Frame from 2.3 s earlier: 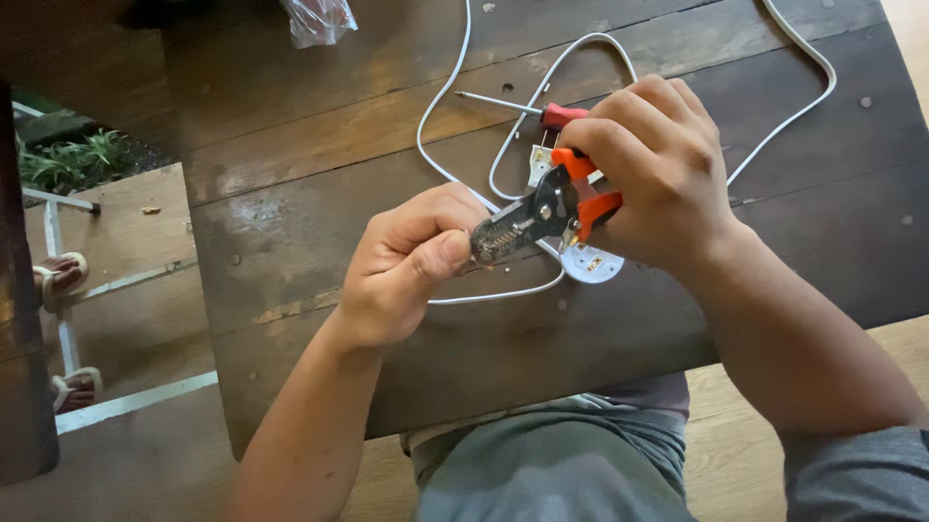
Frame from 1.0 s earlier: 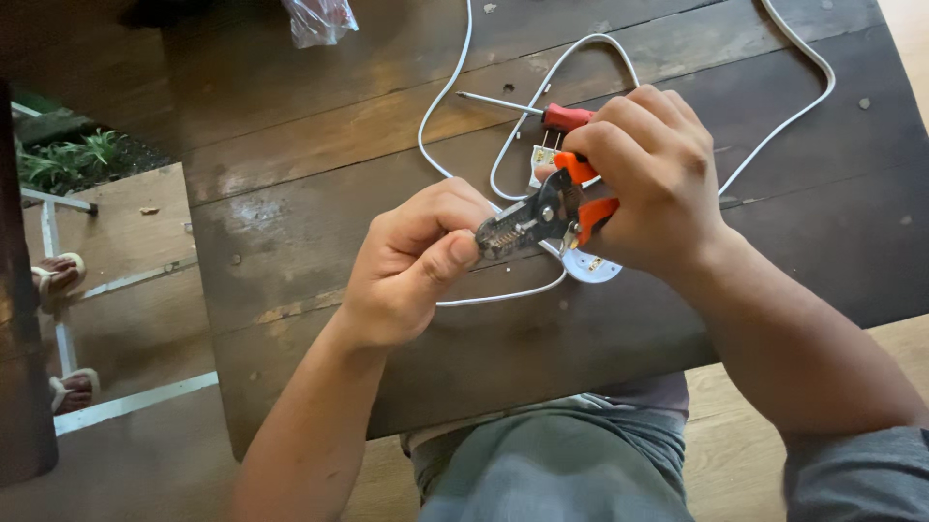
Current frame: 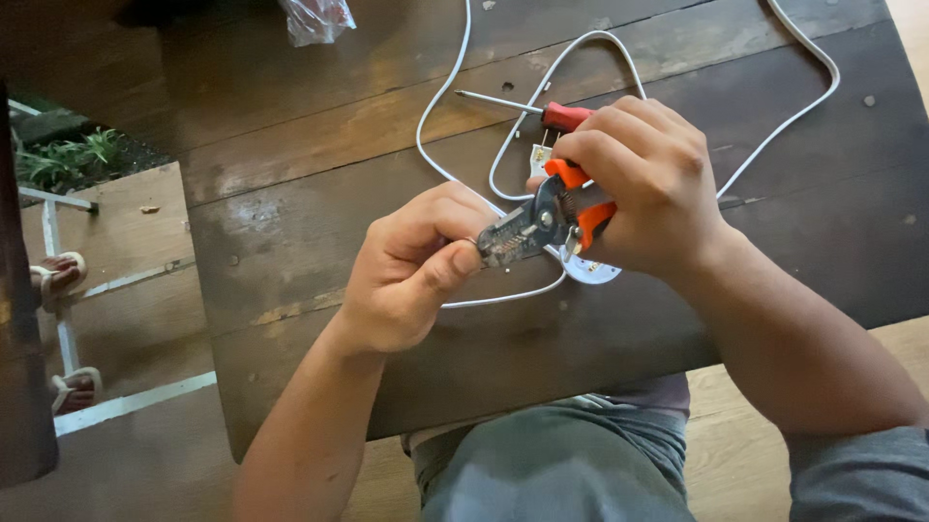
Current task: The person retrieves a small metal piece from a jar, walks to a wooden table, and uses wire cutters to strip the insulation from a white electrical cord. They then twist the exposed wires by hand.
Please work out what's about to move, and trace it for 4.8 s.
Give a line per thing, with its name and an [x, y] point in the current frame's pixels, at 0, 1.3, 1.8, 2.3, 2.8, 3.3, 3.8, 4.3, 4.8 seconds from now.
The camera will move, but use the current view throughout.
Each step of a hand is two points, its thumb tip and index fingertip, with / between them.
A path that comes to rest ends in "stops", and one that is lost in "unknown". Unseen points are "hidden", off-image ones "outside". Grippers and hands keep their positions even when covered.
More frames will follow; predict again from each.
orange-handled wire stripper: [557, 212] [555, 216] [553, 216] [550, 213] [538, 197] [535, 194] [542, 190] [544, 192] [526, 199]
white electrical cord: [508, 299] [512, 297] [511, 297] [510, 297] [508, 305] [506, 310] [509, 310] [510, 311] [508, 318]
left hand: [471, 254]/[487, 261] [464, 263]/[480, 264] [464, 261]/[476, 265] [463, 255]/[468, 252] [468, 201]/[455, 183] [463, 203]/[453, 182] [463, 209]/[453, 192] [479, 222]/[457, 186] [549, 281]/[499, 168]
right hand: [537, 178]/[563, 160] [555, 181]/[568, 165] [558, 190]/[567, 172] [552, 191]/[557, 172] [519, 217]/[544, 198] [546, 212]/[548, 176] [555, 190]/[565, 154] [557, 179]/[564, 161] [530, 187]/[534, 150]

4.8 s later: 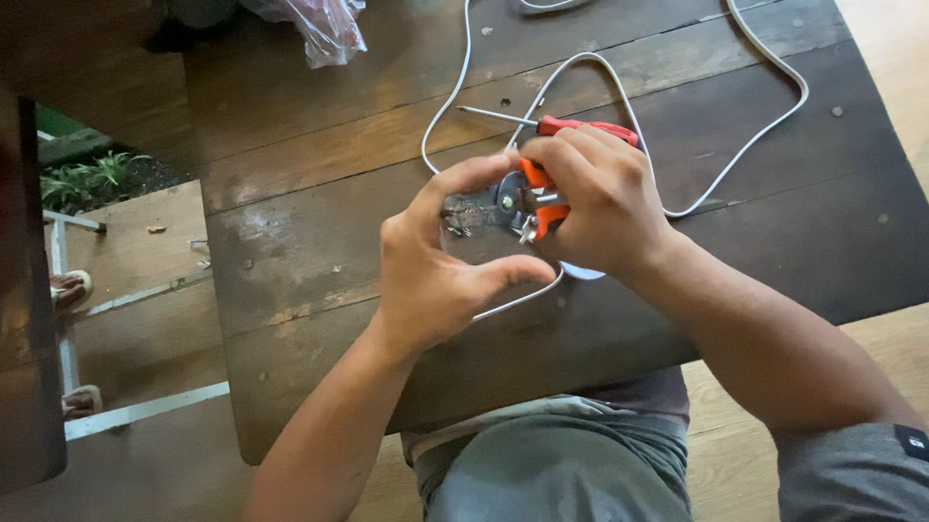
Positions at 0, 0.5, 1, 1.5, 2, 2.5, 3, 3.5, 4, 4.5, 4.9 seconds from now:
orange-handled wire stripper: [523, 200] [522, 197] [522, 190] [520, 190] [525, 194] [539, 194] [541, 183] [533, 181] [529, 182] [522, 179] [517, 184]
white electrical cord: [508, 304] [511, 308] [531, 290] [531, 293] [502, 294] [504, 290] [502, 287] [496, 293] stops
left hand: [546, 271]/[498, 167] [554, 262]/[443, 135] [556, 243]/[485, 168] [556, 247]/[483, 148] [459, 203]/[435, 181] [458, 211]/[453, 193] [469, 203]/[455, 174] [446, 180]/[451, 153] [432, 163]/[437, 164] [408, 167]/[419, 157] [410, 174]/[413, 164]
right hand: [526, 189]/[529, 154] [511, 193]/[528, 88] [501, 209]/[515, 120] [507, 210]/[515, 108] [512, 215]/[508, 149] [552, 180]/[538, 138] [540, 206]/[533, 149] [570, 204]/[545, 156] [567, 200]/[541, 154] [535, 201]/[530, 154] [533, 208]/[524, 162]

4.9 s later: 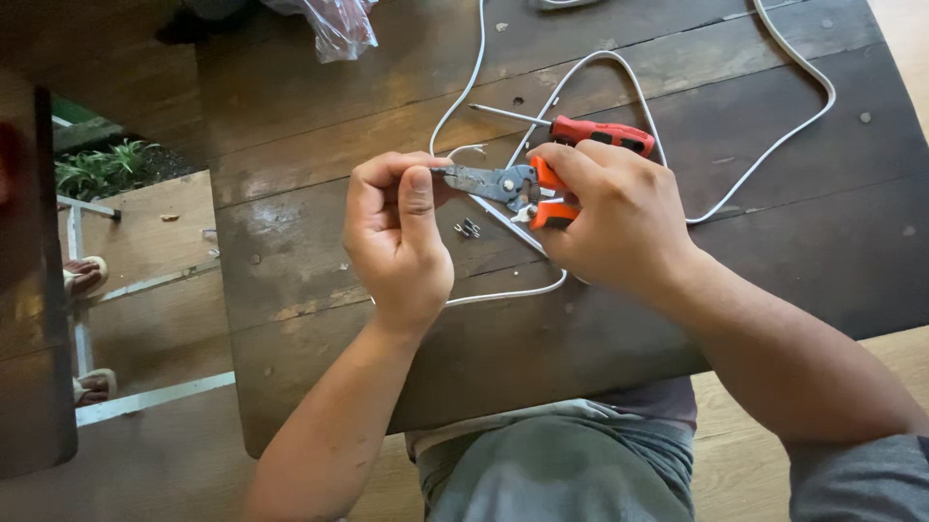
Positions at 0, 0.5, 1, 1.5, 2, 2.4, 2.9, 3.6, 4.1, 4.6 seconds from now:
orange-handled wire stripper: [527, 187] [528, 185] [556, 150] [586, 153] [601, 155] [605, 164] [675, 159] stops
white electrical cord: [499, 296] [499, 296] [499, 296] [499, 296] [499, 295] [500, 297] [513, 322] stops
left hand: [419, 175]/[421, 165] [418, 172]/[427, 168] [331, 135]/[351, 138] [418, 144]/[431, 152] [455, 168]/[454, 167] [440, 162]/[439, 166] [497, 203]/[507, 205] [497, 198]/[494, 198] [508, 213]/[516, 196] [492, 204]/[493, 200]
right hand: [543, 211]/[535, 163] [540, 209]/[543, 165] [587, 182]/[579, 132] [625, 184]/[594, 111] [628, 195]/[612, 111] [624, 218]/[620, 119] [527, 189]/[522, 163] [521, 228]/[518, 183] [531, 204]/[530, 153] [557, 175]/[546, 166]

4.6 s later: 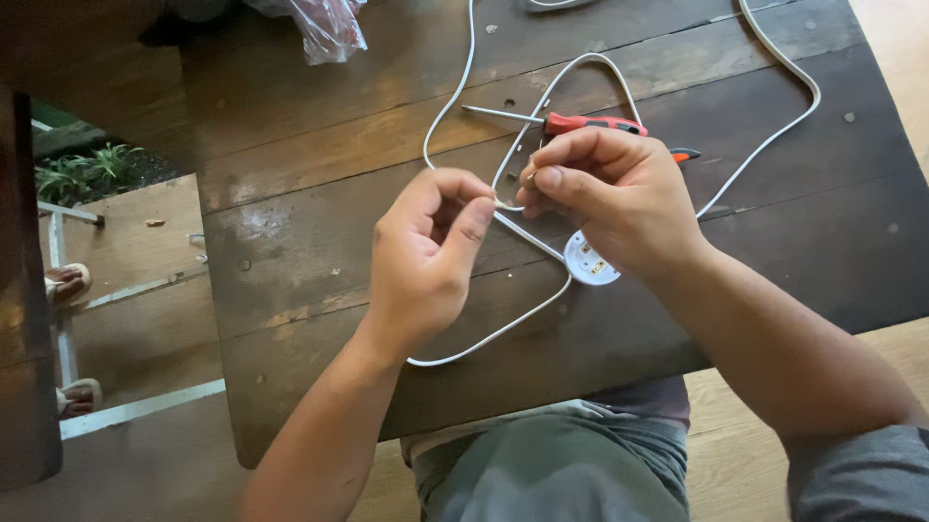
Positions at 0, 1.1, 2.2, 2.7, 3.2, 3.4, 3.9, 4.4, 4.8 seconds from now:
white electrical cord: [508, 326] [511, 323] [510, 323] [511, 322] [509, 316] [506, 320] [514, 311] stops
left hand: [486, 206]/[486, 201] [488, 204]/[488, 198] [488, 204]/[485, 199] [501, 214]/[497, 208] [495, 214]/[492, 208] [499, 213]/[497, 209] [507, 222]/[505, 207] [510, 235]/[515, 225] [514, 236]/[517, 226]
right hand: [550, 177]/[539, 167] [532, 192]/[517, 191] [530, 210]/[517, 195] [534, 212]/[539, 208] [527, 214]/[526, 219] [527, 213]/[530, 216] [533, 214]/[539, 218] [534, 245]/[540, 224] [539, 245]/[542, 223]

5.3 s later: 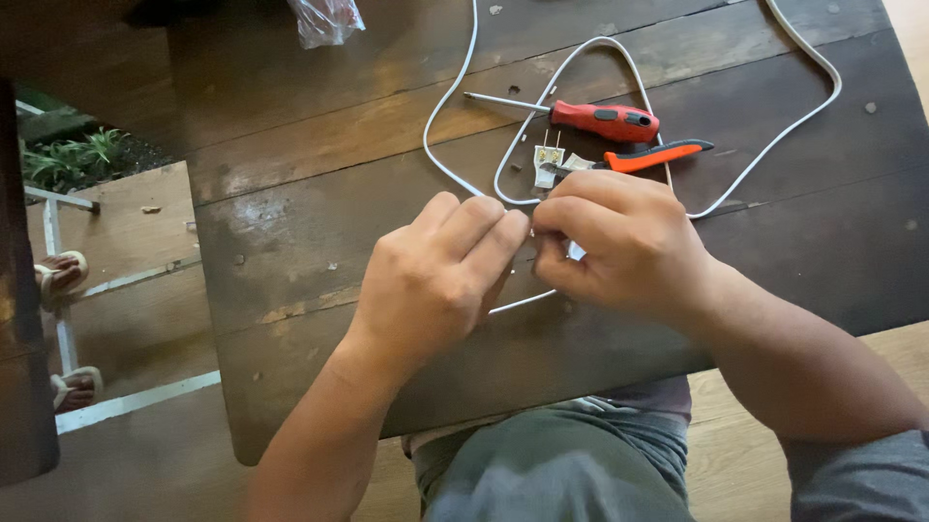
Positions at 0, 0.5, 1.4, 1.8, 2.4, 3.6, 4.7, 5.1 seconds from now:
white electrical cord: [520, 303] [519, 305] [518, 310] [511, 326] [510, 326] [512, 307] [517, 295] [515, 290]
left hand: [502, 252]/[516, 218] [506, 235]/[508, 215] [511, 231]/[510, 215] [493, 213]/[492, 211] [502, 226]/[502, 222] [509, 240]/[506, 224] [508, 232]/[510, 218] [490, 240]/[507, 218]
right hand: [550, 232]/[546, 223] [546, 223]/[547, 225] [544, 226]/[549, 218] [552, 202]/[552, 195] [541, 226]/[533, 202] [531, 227]/[541, 213] [530, 227]/[538, 216] [530, 237]/[519, 232]

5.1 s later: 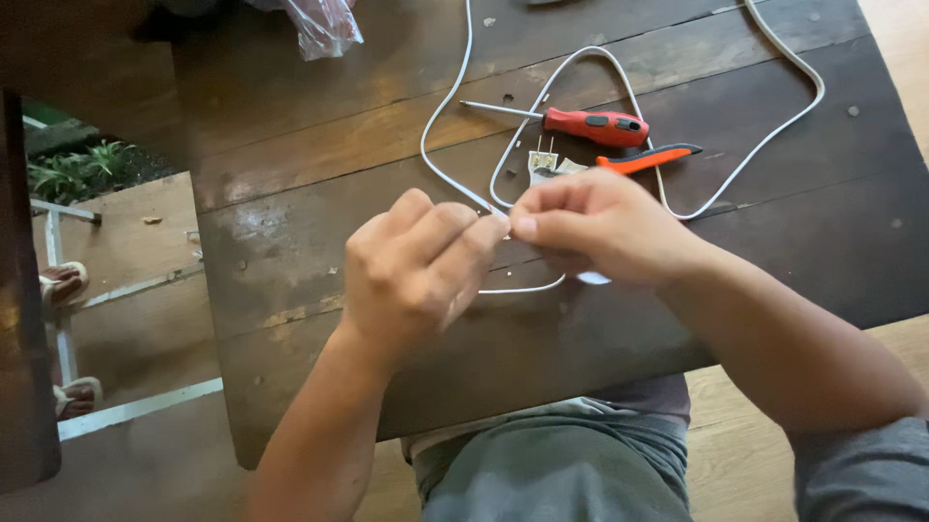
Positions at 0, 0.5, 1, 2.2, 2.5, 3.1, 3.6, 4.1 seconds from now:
white electrical cord: [511, 290] [511, 296] [508, 290] [511, 288] [515, 288] [502, 300] [494, 304] [494, 303]
left hand: [486, 241]/[502, 219] [503, 231]/[503, 220] [493, 226]/[497, 213] [497, 228]/[499, 216] [509, 231]/[508, 220] [478, 209]/[478, 197] [469, 201]/[471, 191] [469, 202]/[470, 192]
right hand: [525, 238]/[514, 234] [525, 232]/[534, 222] [528, 235]/[522, 199] [521, 227]/[527, 216] [524, 227]/[529, 220] [518, 235]/[513, 227] [508, 239]/[521, 227] [518, 248]/[525, 241]

